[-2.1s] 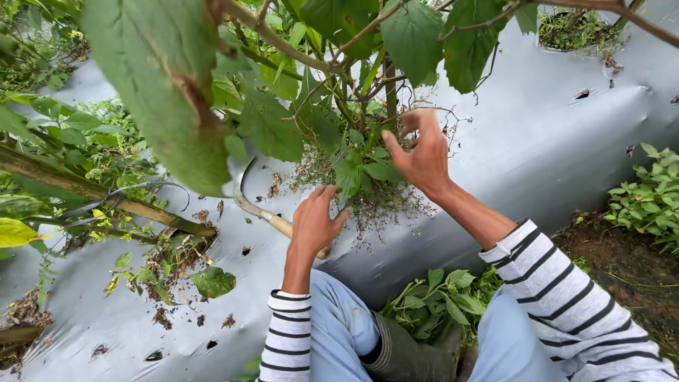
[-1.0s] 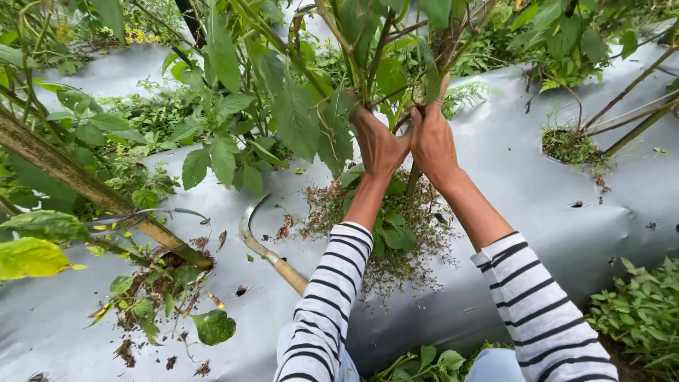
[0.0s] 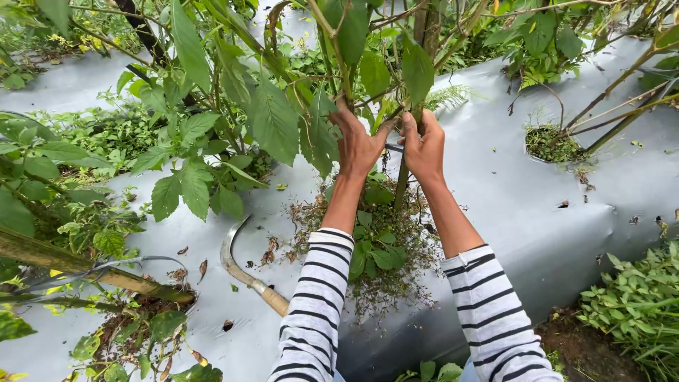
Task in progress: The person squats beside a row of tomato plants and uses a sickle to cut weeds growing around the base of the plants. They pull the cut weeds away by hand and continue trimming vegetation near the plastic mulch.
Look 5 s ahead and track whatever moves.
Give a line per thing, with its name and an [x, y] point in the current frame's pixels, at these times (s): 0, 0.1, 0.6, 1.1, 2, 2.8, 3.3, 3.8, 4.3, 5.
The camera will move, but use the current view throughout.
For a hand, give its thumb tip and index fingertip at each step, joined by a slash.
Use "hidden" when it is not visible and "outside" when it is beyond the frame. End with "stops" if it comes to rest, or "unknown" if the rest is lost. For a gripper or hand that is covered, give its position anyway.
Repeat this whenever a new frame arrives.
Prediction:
left hand: [394, 123]/[345, 97] [393, 125]/[345, 99] [405, 138]/[334, 91] [387, 161]/[350, 137] [380, 147]/[330, 123] [359, 136]/[360, 105] [381, 136]/[370, 106] [363, 120]/[362, 96] [365, 113]/[358, 99] [387, 132]/[388, 123]
right hand: [405, 113]/[402, 120] [406, 112]/[403, 117] [418, 122]/[412, 121] [414, 126]/[405, 136] [414, 124]/[422, 103] [380, 112]/[372, 116] [400, 120]/[401, 113] [373, 99]/[370, 91] [399, 93]/[395, 104] [400, 118]/[399, 113]

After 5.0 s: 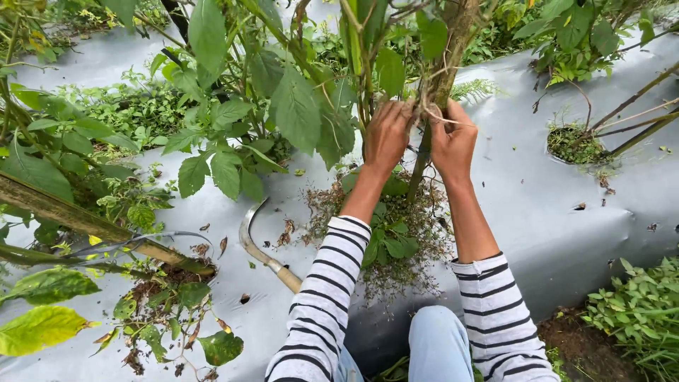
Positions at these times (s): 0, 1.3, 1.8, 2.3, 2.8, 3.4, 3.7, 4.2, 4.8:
broad-leaved weed sprig: [388, 244] [388, 244] [388, 244] [384, 256] [391, 320] [398, 353] [398, 353] [398, 353] hidden
left hand: [411, 118]/[413, 109] [376, 261]/[367, 241] [364, 257]/[349, 237] [388, 261]/[381, 276] [393, 339]/[385, 311] [369, 237]/[359, 233] [377, 235]/[364, 236] [376, 244]/[367, 250] [376, 263]/[368, 247]
right hand: [428, 103]/[427, 99] [409, 229]/[412, 214] [415, 242]/[417, 232] [411, 280]/[411, 266] [408, 264]/[405, 260] [408, 267]/[407, 263] [407, 263]/[407, 261] [404, 258]/[406, 262] [371, 267]/[377, 265]

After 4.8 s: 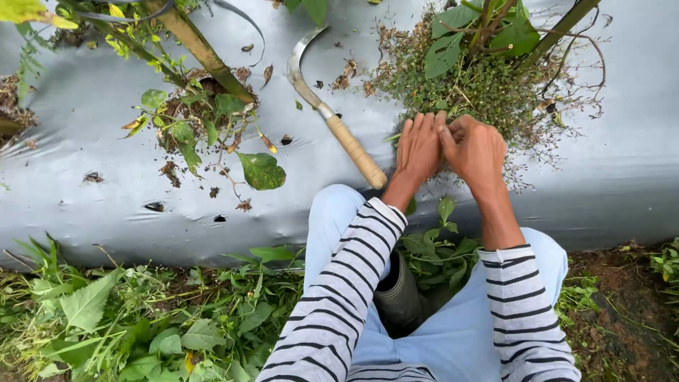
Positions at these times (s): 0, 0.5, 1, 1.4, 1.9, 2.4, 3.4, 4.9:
sickle with wooden handle: [325, 110] [325, 110] [444, 127] [506, 175] [500, 150] [484, 160] [464, 160] [514, 179]
clump of tiny-leaved weeds: [483, 93] [483, 93] [483, 93] [483, 93] [465, 110] [455, 106] [452, 116] [472, 121]
left hand: [446, 133]/[441, 112] [323, 156]/[320, 138] [411, 156]/[417, 149] [427, 109]/[423, 109] [438, 126]/[425, 126] [428, 124]/[424, 126] [434, 140]/[428, 149] [451, 126]/[435, 128]
right hand: [444, 132]/[451, 133] [360, 155]/[370, 144] [438, 185]/[450, 167] [510, 197]/[486, 194] [509, 165]/[484, 181] [479, 174]/[463, 193] [463, 170]/[445, 184] [510, 198]/[492, 201]

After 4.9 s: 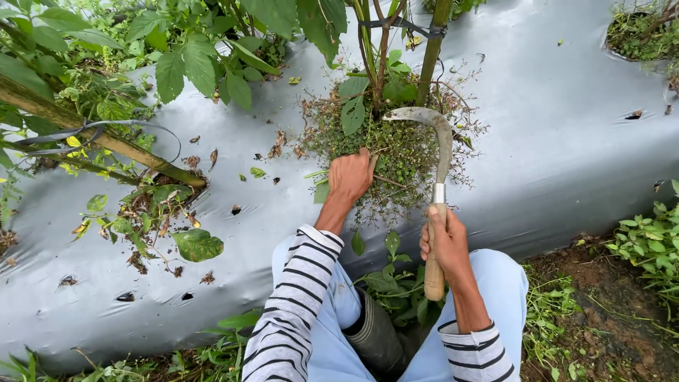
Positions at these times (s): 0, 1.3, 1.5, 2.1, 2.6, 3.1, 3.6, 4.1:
sickle with wooden handle: [439, 193] [409, 200] [396, 196] [406, 212] [424, 213] [426, 214] [432, 216] [400, 226]
clump of tiny-leaved weeds: [390, 151] [384, 148] [380, 152] [378, 167] [358, 164] [371, 167] [350, 163] [328, 134]
leafy green weed stalk: [320, 185] [319, 179] [320, 183] [314, 196] [278, 201] [272, 188] stops
left hand: [374, 159]/[363, 163] [361, 159]/[361, 155] [367, 161]/[363, 159] [364, 175]/[360, 167] [320, 185]/[323, 178] [334, 181]/[335, 154] [381, 181]/[382, 177] [320, 159]/[321, 158]
right hand: [432, 209]/[422, 216] [408, 210]/[400, 230] [395, 203]/[387, 223] [403, 223]/[392, 239] [419, 224]/[405, 239] [423, 223]/[410, 238] [427, 226]/[413, 239] [397, 239]/[388, 255]

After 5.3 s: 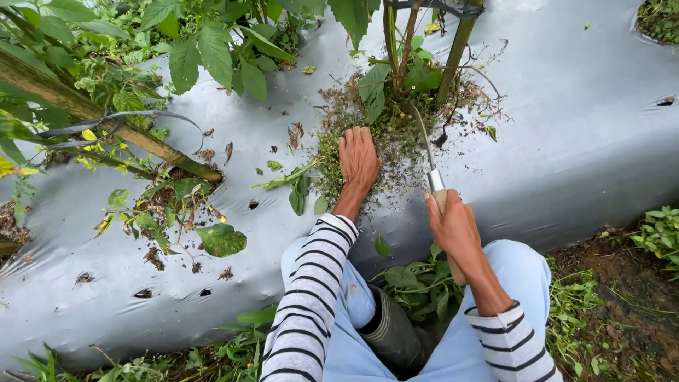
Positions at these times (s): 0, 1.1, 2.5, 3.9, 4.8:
sickle with wooden handle: [435, 180] [439, 179] [463, 183] [462, 181] [456, 179]
left hand: [373, 153]/[367, 140] [382, 152]/[375, 143] [368, 151]/[366, 133] [387, 132]/[384, 127] [366, 122]/[360, 113]
right hand: [428, 198]/[442, 209] [433, 195]/[445, 210] [455, 196]/[460, 215] [452, 193]/[451, 212] [447, 191]/[445, 209]

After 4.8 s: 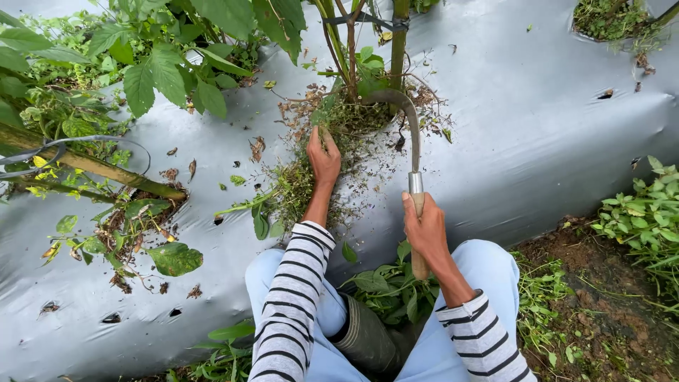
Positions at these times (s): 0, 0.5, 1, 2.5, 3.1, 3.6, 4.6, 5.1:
sickle with wooden handle: [415, 183] [404, 176] [398, 176] [412, 177] [411, 175] [426, 172] [431, 170] [435, 170]
clump of tiny-leaved weeds: [316, 159] [324, 154] [317, 156] [328, 163] [314, 164] [307, 141] stops
left hand: [327, 131]/[322, 123] [311, 142]/[304, 139] [308, 145]/[307, 142] [345, 138]/[343, 152] [342, 136]/[339, 148] [351, 112]/[345, 87] [386, 124]/[379, 95] [370, 119]/[375, 109]
right hand: [407, 195]/[407, 212] [397, 188]/[408, 206] [393, 190]/[409, 200] [414, 189]/[412, 203] [407, 188]/[413, 201] [424, 183]/[428, 197] [426, 181]/[430, 191] [430, 182]/[433, 191]

